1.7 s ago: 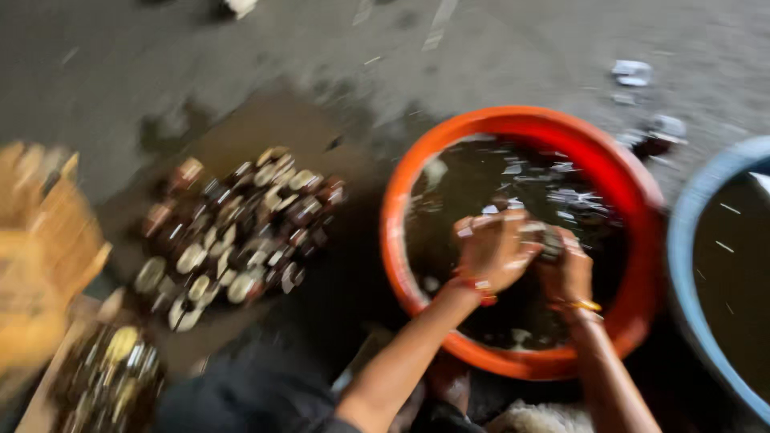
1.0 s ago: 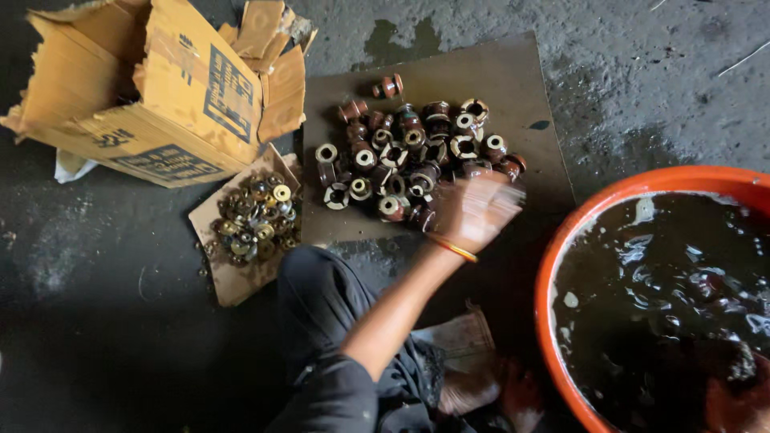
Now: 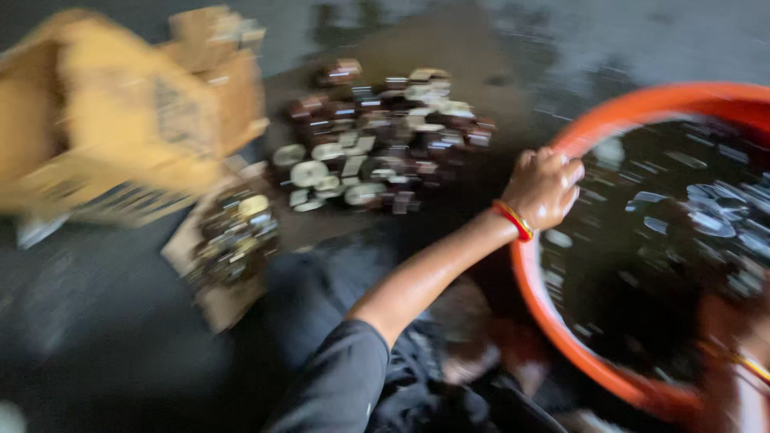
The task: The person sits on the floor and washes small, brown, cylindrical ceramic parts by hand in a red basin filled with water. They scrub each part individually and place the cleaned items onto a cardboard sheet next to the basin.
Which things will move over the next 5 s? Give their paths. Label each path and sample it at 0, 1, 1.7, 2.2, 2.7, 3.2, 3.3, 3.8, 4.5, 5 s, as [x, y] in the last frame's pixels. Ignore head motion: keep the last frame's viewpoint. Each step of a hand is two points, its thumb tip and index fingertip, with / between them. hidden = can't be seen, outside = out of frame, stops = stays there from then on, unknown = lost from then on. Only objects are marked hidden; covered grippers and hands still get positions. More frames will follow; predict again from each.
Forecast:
grey scrubbing pad: [740, 277] [688, 273] [649, 266] [623, 258] [679, 271] [630, 265] [619, 250] [702, 228] [667, 230] [669, 234]
brown ceramic part with notched white rim: hidden hidden [640, 240] [664, 241] [592, 236] [602, 232] [594, 233] [657, 247] [603, 236] [680, 250]
left hand: [576, 191]/[576, 177] [532, 267]/[539, 266] [614, 220]/[637, 226] [614, 219]/[638, 223] [595, 245]/[580, 219] [592, 211]/[617, 229] [590, 213]/[614, 234] [610, 219]/[638, 222] [596, 221]/[616, 232] [639, 253]/[661, 219]
right hand: [724, 285]/[743, 280] [677, 287]/[704, 262] [644, 285]/[666, 254] [621, 280]/[654, 245] [673, 298]/[686, 269] [624, 277]/[638, 242] [599, 279]/[618, 244] [704, 225]/[690, 222] [638, 263]/[658, 232] [689, 238]/[656, 237]

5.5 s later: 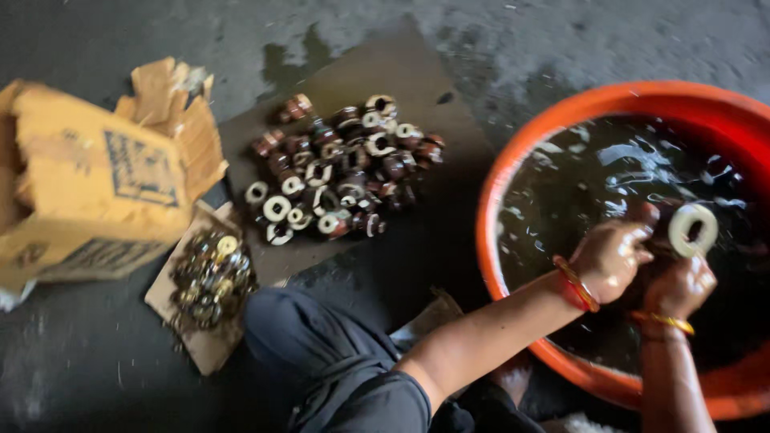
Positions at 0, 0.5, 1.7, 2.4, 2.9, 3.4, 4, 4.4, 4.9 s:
grey scrubbing pad: hidden hidden hidden [641, 255] [644, 233] [619, 225] [583, 251] [622, 225] [666, 274]
brown ceramic part with notched white rim: [638, 220] [409, 163] [325, 179] stops
dark brown ceramic part: hidden hidden hidden hidden [561, 241] [570, 252] [550, 246] [600, 256] [541, 236]
left hand: [653, 247]/[660, 237] [436, 154]/[429, 161] [562, 239]/[568, 229] [513, 261]/[521, 254] [563, 261]/[555, 232] [571, 231]/[575, 231] [558, 227]/[562, 240] [591, 239]/[608, 229] [538, 208]/[551, 215]
right hand: [693, 249]/[674, 247] [698, 235]/[676, 255] [692, 251]/[693, 253] [624, 259]/[625, 250] [641, 239]/[652, 225] [616, 239]/[624, 221] [577, 263]/[589, 252] [634, 229]/[616, 237] [624, 269]/[637, 257]

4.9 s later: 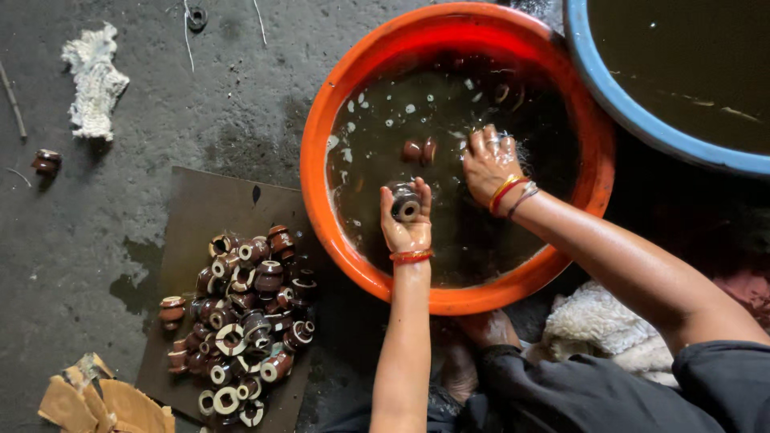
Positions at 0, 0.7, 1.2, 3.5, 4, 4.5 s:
grey scrubbing pad: [493, 142] [416, 189] [417, 182] hidden [534, 98] [490, 124]
dark brown ceramic part: [407, 203] [416, 207] [417, 201] [257, 404] hidden hidden
left hand: [382, 190]/[396, 184] [402, 187]/[421, 180] [395, 187]/[415, 168] [271, 392]/[254, 388] [408, 193]/[385, 174] [435, 167]/[417, 134]
right hand: [471, 166]/[468, 150] [410, 213]/[410, 194] [418, 175]/[421, 169] unknown

